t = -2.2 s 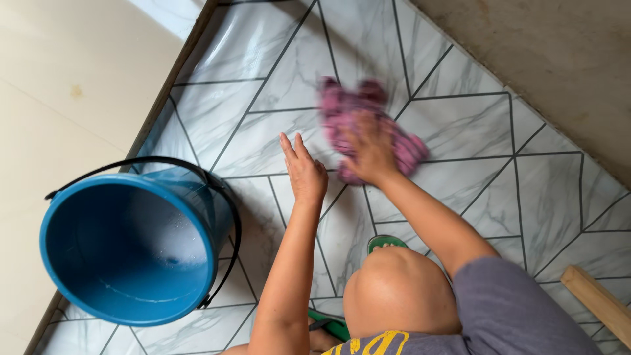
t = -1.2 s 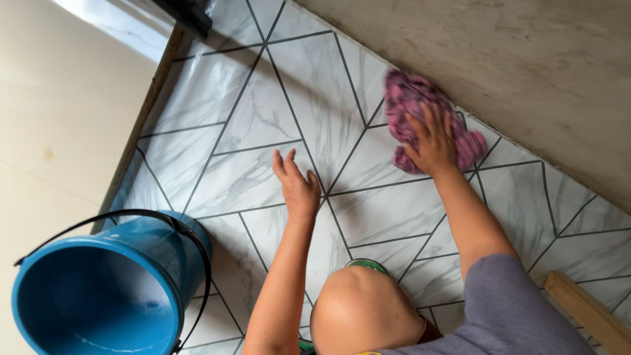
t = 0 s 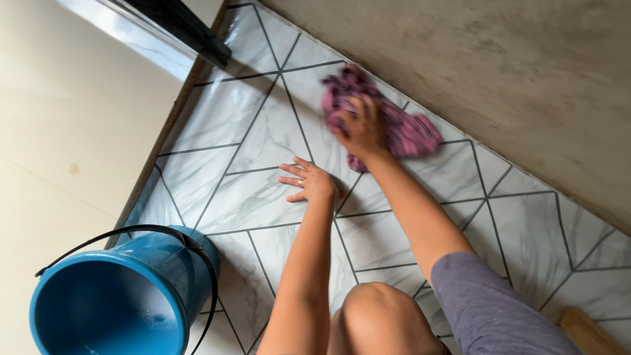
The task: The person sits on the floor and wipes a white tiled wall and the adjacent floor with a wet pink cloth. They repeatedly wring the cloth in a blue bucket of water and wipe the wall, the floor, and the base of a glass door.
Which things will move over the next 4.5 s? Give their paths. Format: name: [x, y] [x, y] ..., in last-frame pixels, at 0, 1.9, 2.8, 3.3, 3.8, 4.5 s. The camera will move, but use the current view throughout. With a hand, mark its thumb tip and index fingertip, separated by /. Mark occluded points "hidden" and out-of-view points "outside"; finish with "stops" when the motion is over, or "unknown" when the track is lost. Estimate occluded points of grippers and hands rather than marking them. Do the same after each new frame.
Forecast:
pink checked cloth: [377, 120] [306, 50] [453, 164] [415, 170] [307, 212] [377, 184]
left hand: [329, 189]/[292, 158] [335, 185]/[297, 150] [347, 192]/[292, 156] [324, 194]/[284, 178] [288, 202]/[246, 194] [304, 209]/[242, 203]
right hand: [335, 129]/[340, 113] [261, 61]/[252, 24] [419, 160]/[424, 130] [388, 148]/[418, 127] [283, 238]/[269, 223] [343, 198]/[341, 161]

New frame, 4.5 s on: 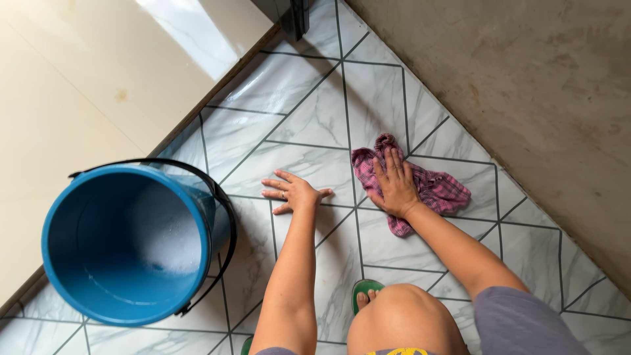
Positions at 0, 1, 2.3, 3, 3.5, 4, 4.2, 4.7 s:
pink checked cloth: [406, 184] [380, 66] [337, 115] [414, 153] [346, 200] [494, 244] [408, 204] [507, 265]
left hand: [331, 192]/[273, 172] [338, 183]/[270, 165] [299, 186]/[267, 175] [284, 210]/[269, 200] [334, 196]/[323, 182] [386, 200]/[383, 186] [418, 208]/[422, 195] [413, 202]/[415, 192]
right hand: [369, 192]/[379, 154] [344, 65]/[350, 33] [299, 120]/[305, 88] [382, 146]/[401, 124] [340, 198]/[333, 185] [477, 229]/[512, 221] [378, 214]/[388, 189] [483, 243]/[514, 238]

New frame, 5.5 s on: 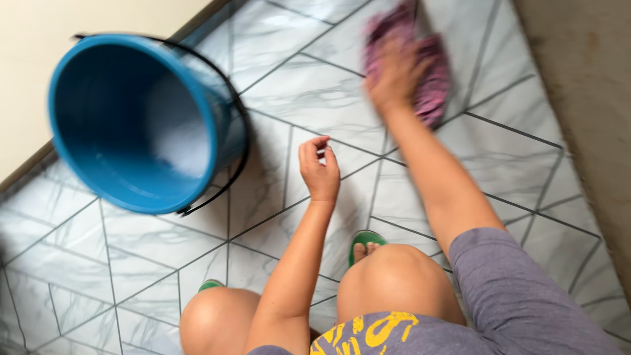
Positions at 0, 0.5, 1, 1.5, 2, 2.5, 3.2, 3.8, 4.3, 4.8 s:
pink checked cloth: [407, 67] [340, 130] [307, 176] [272, 174] [205, 209] [194, 155] [218, 167] [238, 209] [181, 110] [178, 182]
blue plastic bucket: [143, 123] [161, 120] [182, 120] [99, 163] [37, 258] [34, 276] stops
left hand: [328, 146]/[327, 138] [268, 167]/[261, 154] [235, 168]/[244, 151] [155, 199]/[167, 182] [78, 261]/[77, 245] [74, 233]/[94, 227] [136, 191]/[136, 188] [122, 194]/[124, 191] [108, 206]/[110, 202] [104, 202]/[105, 198]
right hand: [371, 73]/[386, 35] [322, 140]/[313, 113] [257, 168]/[252, 147] [251, 186]/[246, 159] [192, 225]/[176, 214] [186, 173]/[172, 141] [209, 188]/[193, 163] [227, 230]/[210, 207] [162, 121]/[161, 86] [171, 195]/[149, 175]

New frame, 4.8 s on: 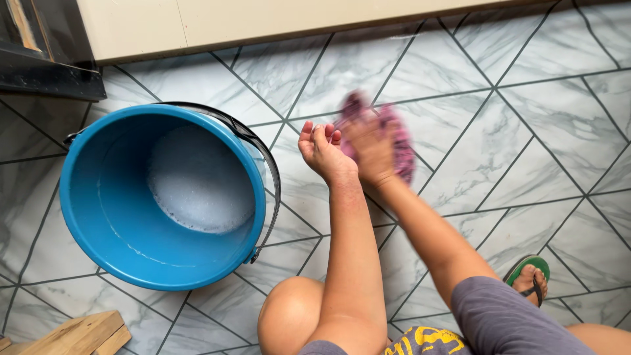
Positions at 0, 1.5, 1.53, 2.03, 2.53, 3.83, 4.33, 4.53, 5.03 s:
pink checked cloth: [375, 140] [428, 128] [440, 123] [492, 245] [498, 187] [534, 274] [458, 181] [438, 211] [486, 153]
left hand: [319, 129]/[311, 125] [462, 142]/[453, 133] [462, 145]/[453, 136] [441, 166]/[434, 154] [492, 209]/[507, 190] [483, 319]/[504, 273] [462, 264]/[448, 216] [444, 291]/[430, 239] [461, 227]/[448, 183]
right hand: [348, 150]/[346, 120] [393, 151]/[408, 114] [405, 146]/[422, 109] [472, 220]/[501, 219] [464, 200]/[483, 172] [509, 278]/[554, 280] [445, 201]/[461, 170] [435, 227]/[437, 199] [452, 163]/[494, 132]

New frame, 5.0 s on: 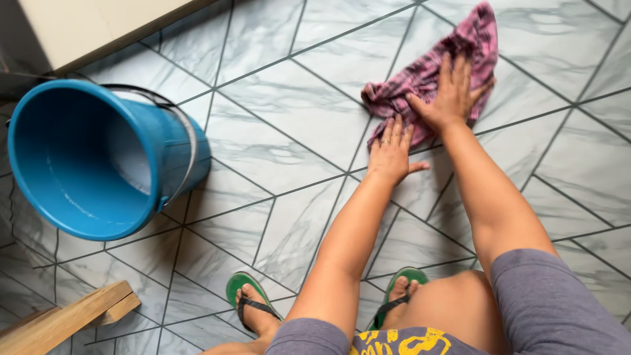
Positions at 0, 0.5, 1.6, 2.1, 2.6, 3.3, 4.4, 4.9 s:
pink checked cloth: [439, 81] [241, 170] [336, 127] [349, 209] [256, 110] [279, 108] [80, 140] [169, 136]
left hand: [427, 169]/[407, 124] [298, 200]/[257, 198] [325, 182]/[311, 140] [309, 251]/[317, 210] [275, 192]/[247, 151] [301, 180]/[268, 146] [38, 175]/[23, 162] [171, 151]/[167, 137]
right hand: [403, 100]/[446, 55] [242, 183]/[227, 158] [329, 147]/[344, 120] [331, 206]/[359, 198] [251, 141]/[247, 112] [264, 134]/[273, 103] [80, 115]/[118, 111] [171, 153]/[171, 134]

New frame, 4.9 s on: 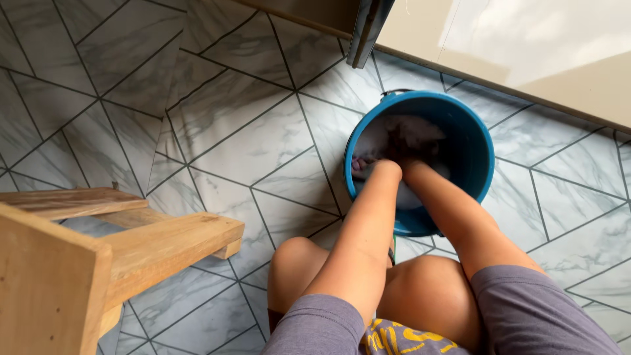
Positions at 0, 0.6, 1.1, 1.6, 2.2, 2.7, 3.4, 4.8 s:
pink checked cloth: [396, 148] [411, 170] [398, 144] [405, 167] [408, 155] [418, 155] [412, 166] [436, 170]
left hand: [400, 165]/[392, 147] [398, 151]/[388, 139] [394, 161]/[382, 151] [396, 154]/[383, 151] [388, 126]/[406, 129] [391, 139]/[378, 152] [399, 146]/[396, 143] [459, 197]/[462, 190]
right hand: [383, 159]/[386, 142] [396, 139]/[398, 140] [392, 152]/[401, 153] [391, 145]/[391, 146] [420, 116]/[408, 122] [435, 141]/[428, 124] [429, 144]/[419, 139] [421, 138]/[409, 144]

